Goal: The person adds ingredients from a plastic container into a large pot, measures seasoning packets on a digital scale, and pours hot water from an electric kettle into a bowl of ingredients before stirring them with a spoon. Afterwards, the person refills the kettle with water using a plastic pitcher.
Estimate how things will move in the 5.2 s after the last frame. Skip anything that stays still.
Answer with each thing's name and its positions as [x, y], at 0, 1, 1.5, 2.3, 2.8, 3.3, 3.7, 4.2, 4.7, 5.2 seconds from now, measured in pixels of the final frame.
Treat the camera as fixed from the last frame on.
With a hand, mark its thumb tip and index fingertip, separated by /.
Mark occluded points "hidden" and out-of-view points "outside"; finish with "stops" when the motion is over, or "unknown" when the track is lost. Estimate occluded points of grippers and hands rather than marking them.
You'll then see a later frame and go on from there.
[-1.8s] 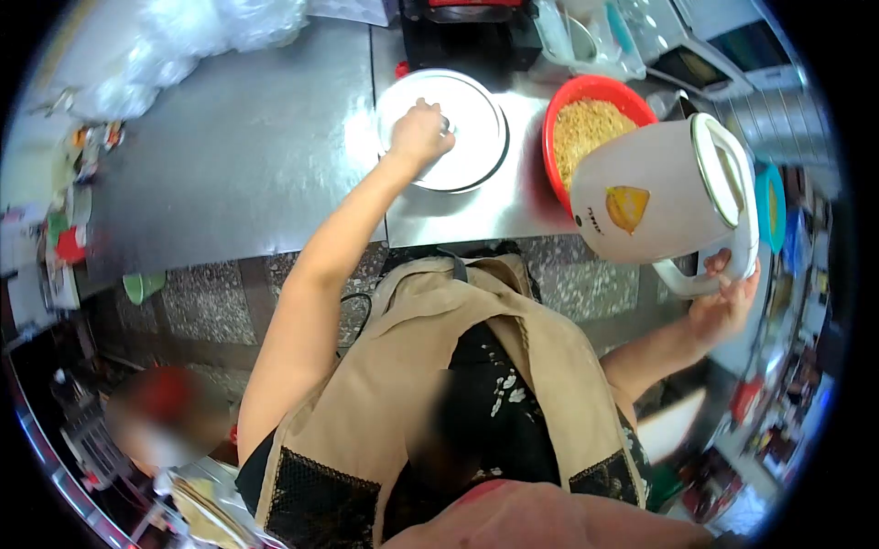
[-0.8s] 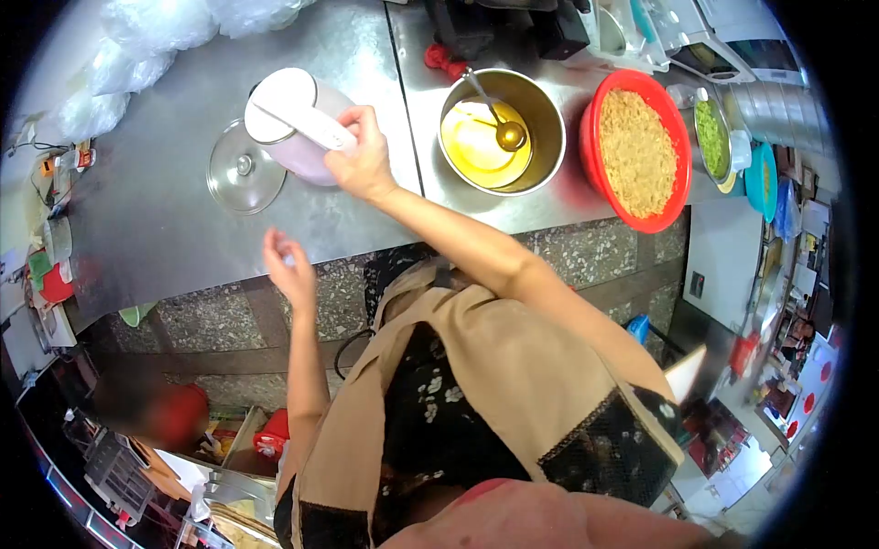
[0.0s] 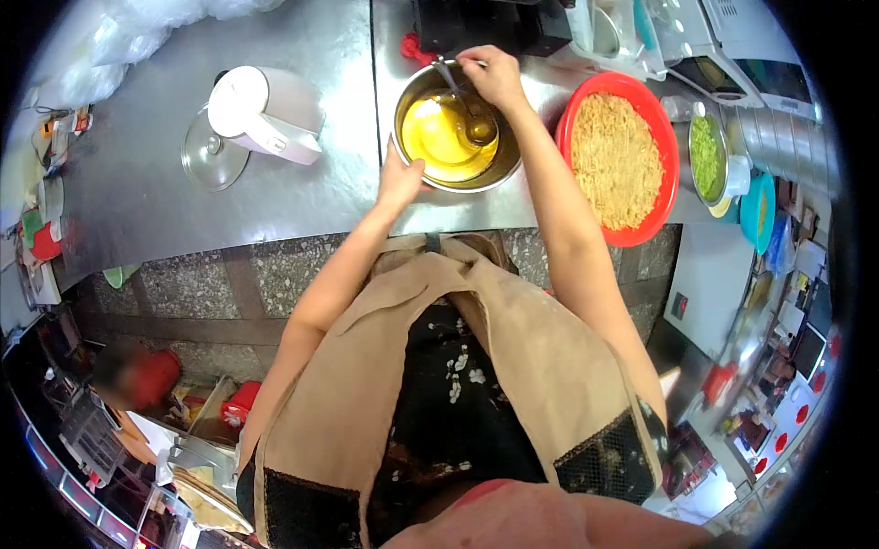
stainless steel pot: [457, 126] [457, 129] [437, 114] stops
small metal ladle: [471, 115] [484, 120] [484, 106] [482, 110] [495, 88] [579, 118] [607, 122] [622, 150] [517, 82] [477, 102]
left hand: [419, 164]/[402, 130] [395, 139]/[380, 93] [390, 137]/[379, 108] [315, 155]/[271, 148] [364, 142]/[350, 118] [375, 104]/[364, 82] [368, 99]/[356, 77] [376, 98]/[366, 76] [342, 127]/[315, 107] [279, 142]/[249, 151]
right hand: [461, 61]/[460, 53] [518, 126]/[525, 117] [557, 108]/[559, 105] [499, 134]/[503, 122] [584, 73]/[587, 71] unknown

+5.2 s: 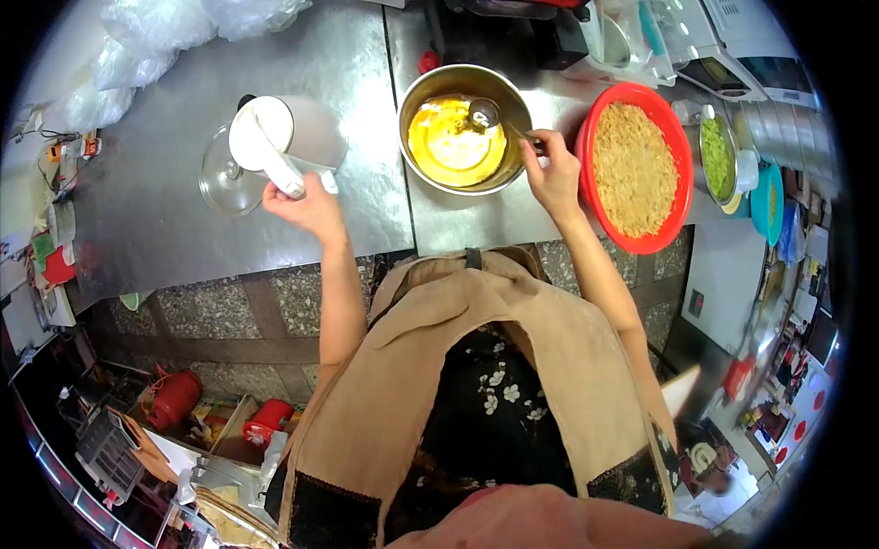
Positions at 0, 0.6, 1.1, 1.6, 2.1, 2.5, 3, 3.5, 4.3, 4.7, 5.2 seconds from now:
white electric kettle: [286, 137] [294, 174] [319, 178] [333, 167] [316, 133] [315, 132] [315, 132] [315, 132] [310, 130] [314, 134] [401, 139]
small metal ladle: [501, 121] [506, 129] [504, 133] [507, 140] [507, 142] [514, 132] [523, 122] [513, 121] [504, 139] [513, 132] [529, 143]
left hand: [308, 169]/[277, 179] [277, 208]/[245, 216] [300, 226]/[259, 219] [314, 204]/[276, 201] [300, 166]/[270, 174] [356, 172]/[329, 162] [431, 156]/[428, 190] [426, 162]/[413, 171] [294, 169]/[276, 171] [274, 164]/[258, 166] [330, 147]/[302, 141]
right hand: [525, 144]/[534, 133] [526, 152]/[536, 142] [531, 167]/[540, 159] [527, 167]/[538, 160] [531, 164]/[542, 159] [537, 169]/[546, 161] [552, 175]/[562, 169] [540, 169]/[548, 162] [529, 161]/[538, 152] [549, 157]/[559, 150] [572, 171]/[581, 167]

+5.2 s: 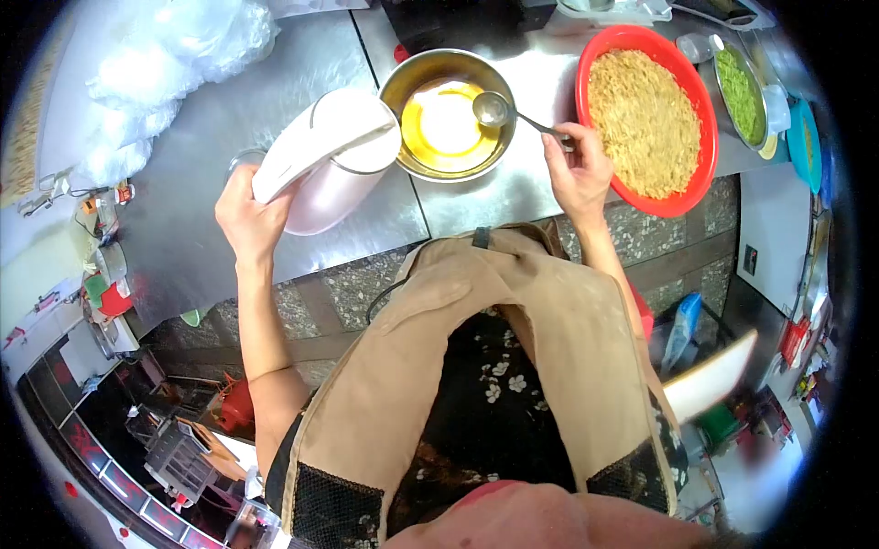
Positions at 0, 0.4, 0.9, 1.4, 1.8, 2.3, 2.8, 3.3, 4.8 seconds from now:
white electric kettle: [336, 158] [378, 133] [376, 140] [314, 130] [306, 127] [311, 123] [320, 128] [354, 145] hidden
stainless steel pot: [448, 115] [448, 115] [448, 115] [448, 115] [448, 115] [443, 114] [450, 136] [628, 274] [777, 333]
small metal ladle: [512, 115] [515, 125] [513, 129] [515, 120] [538, 96] [517, 89] [517, 89] [517, 89] hidden
left hand: [293, 174]/[268, 176] [319, 143]/[293, 141] [314, 151]/[287, 150] [279, 152]/[269, 166] [296, 160]/[284, 167] [309, 156]/[296, 159] [324, 164]/[311, 164] [530, 236]/[528, 232] [803, 318]/[803, 317]
right hand: [548, 140]/[558, 132] [564, 150]/[574, 140] [562, 149]/[571, 140] [547, 173]/[549, 168] [543, 155]/[540, 143] [501, 151]/[509, 164] [495, 180]/[493, 186] [631, 334]/[627, 328] [771, 346]/[770, 344]

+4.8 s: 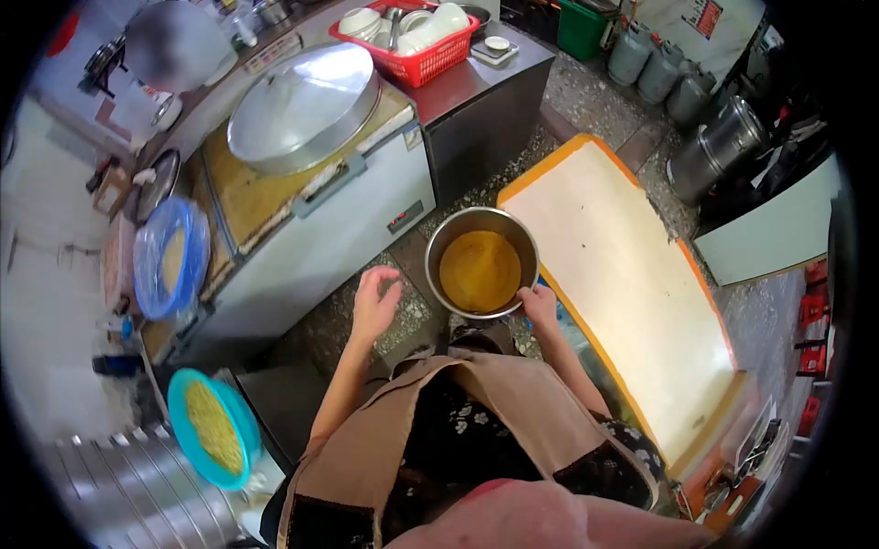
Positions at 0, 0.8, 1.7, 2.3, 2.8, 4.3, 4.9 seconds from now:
stainless steel pot: [481, 264] [541, 38] [576, 12] outside outside outside outside
left hand: [399, 287]/[396, 276] [465, 43]/[467, 42] outside outside outside outside outside
right hand: [518, 293]/[516, 297] [559, 55]/[558, 57] [596, 19]/[598, 20] outside outside outside outside

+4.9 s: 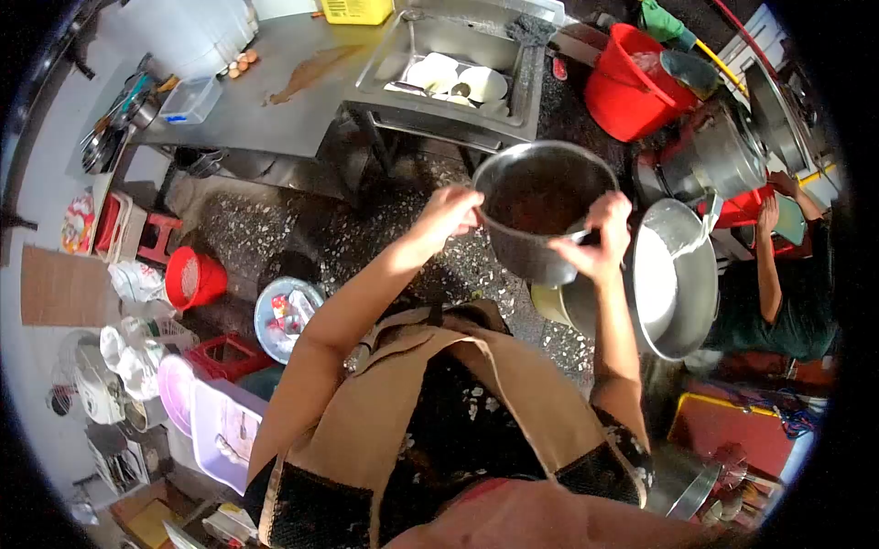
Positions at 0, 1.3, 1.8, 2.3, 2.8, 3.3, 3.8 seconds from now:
stainless steel pot: [544, 206] [480, 58] [582, 333] outside outside outside outside
left hand: [480, 195]/[476, 203] [468, 73]/[474, 83] [561, 285]/[557, 288] [580, 525]/[580, 521] outside outside outside
right hand: [551, 241]/[591, 228] [459, 28]/[474, 23] [543, 327]/[563, 356] outside outside outside outside

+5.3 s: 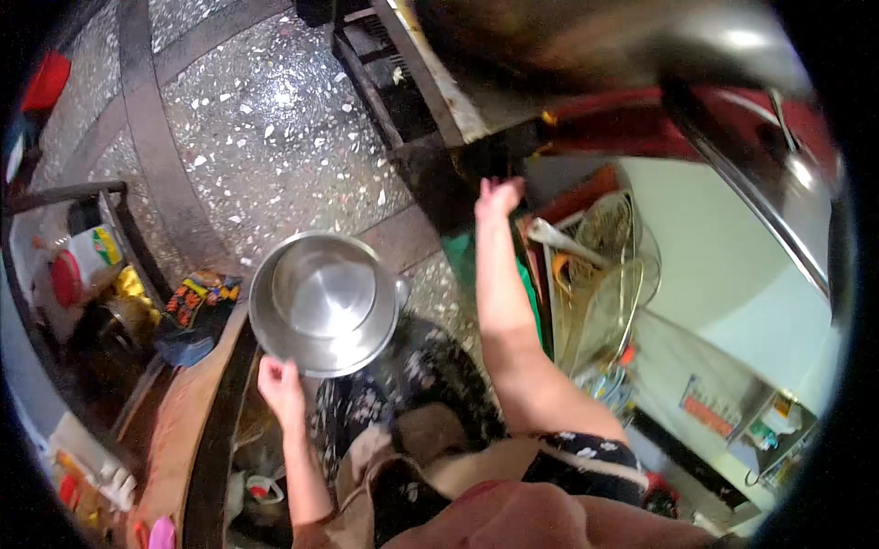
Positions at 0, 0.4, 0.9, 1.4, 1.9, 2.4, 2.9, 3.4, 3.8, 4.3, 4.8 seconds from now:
stainless steel pot: [324, 303] [333, 311] [343, 303] [355, 310] [353, 312] [359, 324] [392, 489] outside outside outside outside
left hand: [289, 363]/[284, 374] [300, 351]/[292, 356] [308, 343]/[300, 348] [318, 353]/[310, 357] [319, 352]/[311, 358] [323, 363]/[314, 372] [367, 523]/[364, 527] outside outside outside outside
right hand: [520, 177]/[516, 178] [527, 163]/[523, 155] [530, 163]/[522, 154] [530, 162]/[522, 154] [533, 163]/[521, 155] [488, 190]/[474, 190] [407, 432]/[409, 423] outside outside outside outside

